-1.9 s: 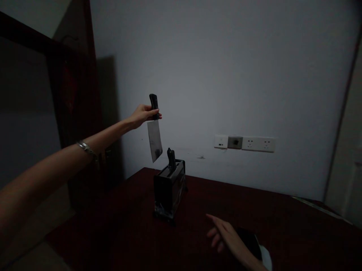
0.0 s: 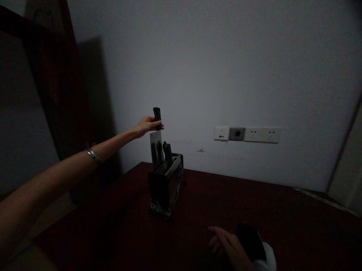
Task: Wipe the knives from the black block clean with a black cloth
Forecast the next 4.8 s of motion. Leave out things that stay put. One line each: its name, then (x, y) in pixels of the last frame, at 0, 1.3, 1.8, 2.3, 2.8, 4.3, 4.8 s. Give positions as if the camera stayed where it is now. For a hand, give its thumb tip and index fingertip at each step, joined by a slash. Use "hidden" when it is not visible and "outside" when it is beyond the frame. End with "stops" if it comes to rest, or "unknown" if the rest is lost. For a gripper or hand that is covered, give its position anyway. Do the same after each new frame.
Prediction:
steel cleaver with black handle: (157, 138) (158, 148) (158, 152) (159, 149) (159, 153) stops
left hand: (162, 122)/(162, 123) (162, 134)/(163, 133) (162, 143)/(163, 142) (163, 152)/(164, 152) (164, 159)/(163, 159) (157, 199)/(156, 188) (156, 193)/(153, 187)
right hand: (217, 227)/(206, 230) (216, 229)/(206, 233) (216, 229)/(206, 234) (216, 231)/(206, 235) (216, 231)/(207, 235) (208, 234)/(206, 239) (185, 178)/(186, 176)

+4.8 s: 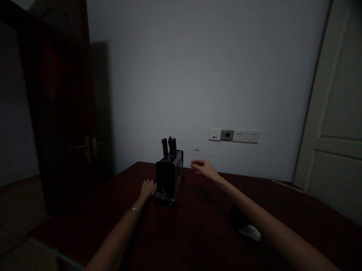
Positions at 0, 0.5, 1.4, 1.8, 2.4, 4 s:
steel cleaver with black handle: (174, 147) (174, 147) (174, 147) (173, 143) (173, 129) (236, 169)
left hand: (158, 186)/(154, 182) (155, 184)/(152, 183) (155, 183)/(152, 183) (155, 183)/(152, 183) (155, 183)/(152, 183) (191, 213)/(183, 222)
right hand: (191, 165)/(190, 164) (172, 149)/(176, 146) (172, 147)/(175, 147) (170, 137)/(174, 137) (170, 111)/(175, 111) (236, 156)/(237, 151)

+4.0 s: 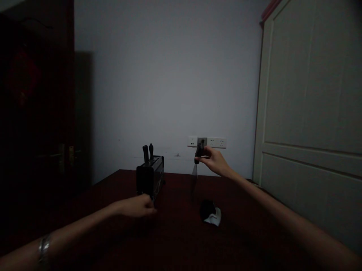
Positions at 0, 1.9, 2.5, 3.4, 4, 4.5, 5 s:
steel cleaver with black handle: (196, 167) (189, 178) (185, 182) (181, 186) (183, 187) stops
black cloth with white side: (210, 212) hidden (205, 210) (207, 201) (201, 175) (189, 169) (186, 173)
left hand: (162, 205)/(156, 214) (185, 177)/(188, 188) (179, 183)/(178, 190) (176, 187)/(174, 196) (177, 188)/(176, 197) stops
right hand: (196, 158)/(198, 154) (197, 203)/(189, 188) (206, 212)/(204, 209) (209, 199)/(209, 197) (205, 170)/(203, 171) (186, 177)/(184, 170) (185, 180)/(181, 175)

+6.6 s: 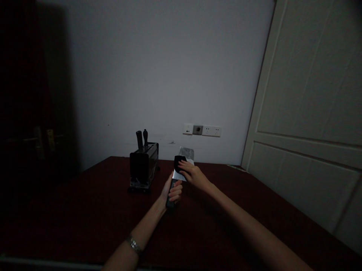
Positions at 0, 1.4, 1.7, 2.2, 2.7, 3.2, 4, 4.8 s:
black cloth with white side: (180, 163) (182, 150) (178, 159) (179, 159) (184, 159) (183, 158) (189, 155) (183, 164)
right hand: (181, 172)/(176, 167) (176, 153)/(177, 147) (175, 166)/(173, 159) (175, 163)/(174, 157) (181, 164)/(179, 158) (180, 163)/(178, 157) (186, 159)/(183, 154) (183, 172)/(179, 164)

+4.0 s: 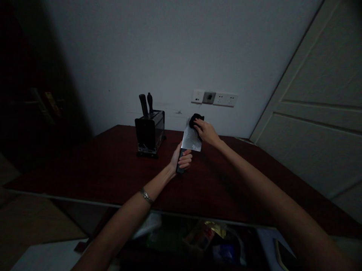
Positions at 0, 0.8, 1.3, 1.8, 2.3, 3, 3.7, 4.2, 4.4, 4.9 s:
black cloth with white side: (197, 122) (191, 131) (194, 123) (194, 117) (186, 132) (190, 129) (195, 127) (196, 135) (198, 134) (198, 129)
right hand: (194, 127)/(191, 122) (190, 138)/(186, 131) (191, 130)/(188, 124) (190, 125)/(188, 118) (188, 136)/(184, 129) (189, 137)/(185, 130) (192, 137)/(189, 130) (197, 146)/(191, 137) (198, 145)/(192, 137) (197, 141)/(191, 133)

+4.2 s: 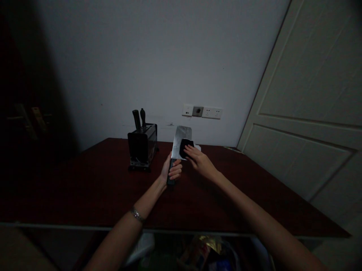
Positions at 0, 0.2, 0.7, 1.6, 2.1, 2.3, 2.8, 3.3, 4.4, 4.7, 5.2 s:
black cloth with white side: (187, 148) (189, 147) (189, 143) (178, 150) (176, 150) (185, 144) (184, 153) (188, 146) (178, 142) (177, 139) (181, 130)
right hand: (188, 158)/(182, 150) (190, 158)/(184, 150) (189, 154)/(182, 146) (186, 159)/(176, 154) (187, 159)/(176, 155) (191, 155)/(181, 150) (198, 163)/(183, 157) (192, 156)/(183, 151) (178, 149)/(172, 146) (177, 146)/(172, 143) (179, 135)/(176, 132)

